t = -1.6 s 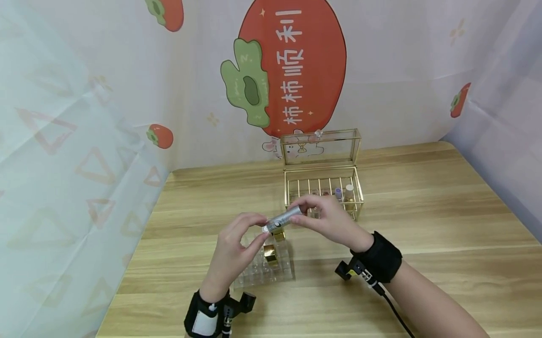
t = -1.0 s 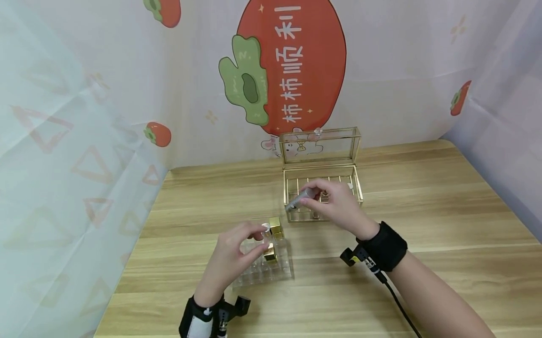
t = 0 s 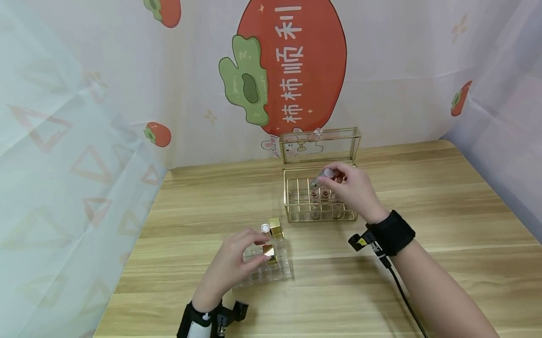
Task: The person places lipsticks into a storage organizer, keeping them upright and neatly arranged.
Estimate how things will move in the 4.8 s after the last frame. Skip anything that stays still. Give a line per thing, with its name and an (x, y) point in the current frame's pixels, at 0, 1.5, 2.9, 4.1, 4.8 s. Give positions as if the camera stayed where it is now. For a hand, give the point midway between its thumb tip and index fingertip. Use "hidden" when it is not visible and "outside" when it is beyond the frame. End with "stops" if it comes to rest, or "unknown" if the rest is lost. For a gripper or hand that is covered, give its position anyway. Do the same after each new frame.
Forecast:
silver lipstick tube: (323, 177) (340, 176) stops
right hand: (318, 176) (333, 172) (331, 174) (327, 177) (330, 178)

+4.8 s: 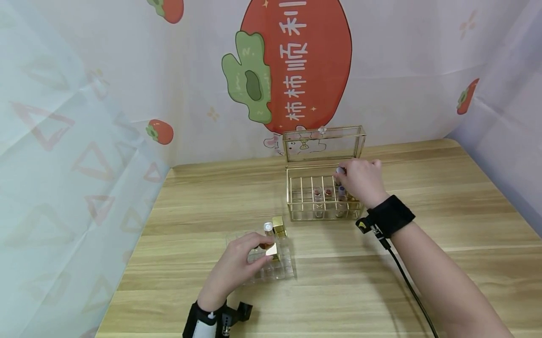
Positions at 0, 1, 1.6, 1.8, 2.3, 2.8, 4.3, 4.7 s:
right hand: (334, 177) (334, 178) (333, 177) (333, 177) (324, 183) (316, 193) stops

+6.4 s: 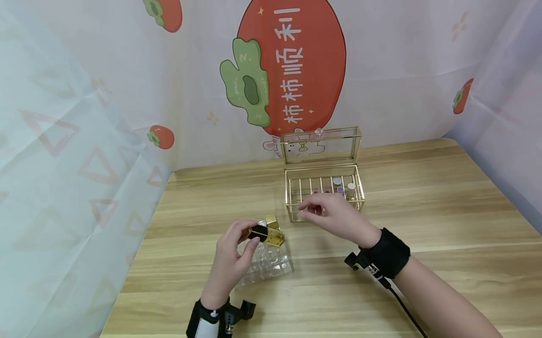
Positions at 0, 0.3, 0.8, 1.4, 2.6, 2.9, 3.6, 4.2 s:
square gold and black lipstick: (266, 235) (268, 233) (276, 231) (283, 232) (302, 189) stops
left hand: (254, 232) (256, 230) (268, 232) (278, 231) (264, 230) (262, 227) stops
right hand: (294, 216) (287, 226) (278, 234) (276, 237) (299, 196) (302, 191) stops

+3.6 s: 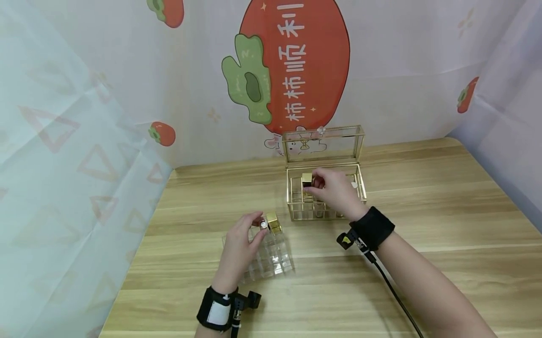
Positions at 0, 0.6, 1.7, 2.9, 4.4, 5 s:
square gold and black lipstick: (307, 185) (307, 186) (306, 187) (301, 188) (306, 197) (306, 196)
slim rose-gold lipstick: (264, 226) (263, 226) (264, 225) (262, 225) (258, 220) (250, 216)
left hand: (261, 223) (260, 223) (262, 223) (260, 223) (254, 219) (240, 212)
right hand: (304, 189) (305, 192) (304, 187) (298, 185) (299, 188) (285, 209)

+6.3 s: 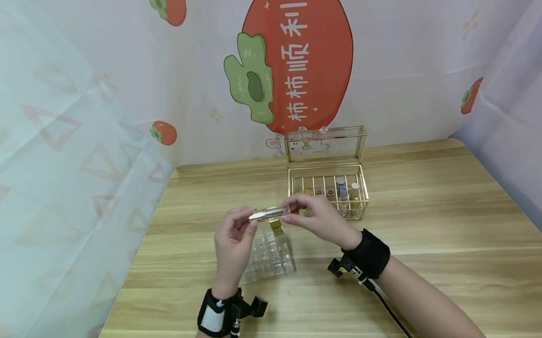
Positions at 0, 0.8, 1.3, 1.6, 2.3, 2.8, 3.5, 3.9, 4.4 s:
slim rose-gold lipstick: (269, 214) (287, 196) (298, 185) (299, 185) (300, 188) (299, 190) (292, 193) stops
square gold and black lipstick: (276, 225) (276, 225) (276, 225) (276, 225) (274, 222) (273, 222) (268, 223) (266, 221) (264, 217)
left hand: (251, 218) (257, 217) (257, 222) (265, 220) (271, 218) (271, 217) (267, 218) (265, 216) (261, 212)
right hand: (278, 215) (287, 194) (296, 182) (297, 183) (295, 186) (293, 188) (287, 188) stops

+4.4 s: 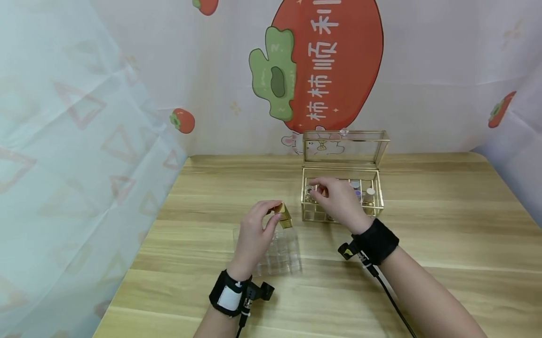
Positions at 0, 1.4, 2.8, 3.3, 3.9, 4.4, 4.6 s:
square gold and black lipstick: (283, 215) (286, 211) (296, 211) (314, 189) (340, 176) (346, 178) (346, 179)
left hand: (278, 210) (275, 206) (287, 211) (282, 214) (277, 224) (274, 234) (273, 235)
right hand: (305, 189) (289, 221) (289, 218) (310, 197) (336, 180) (343, 181) (343, 181)

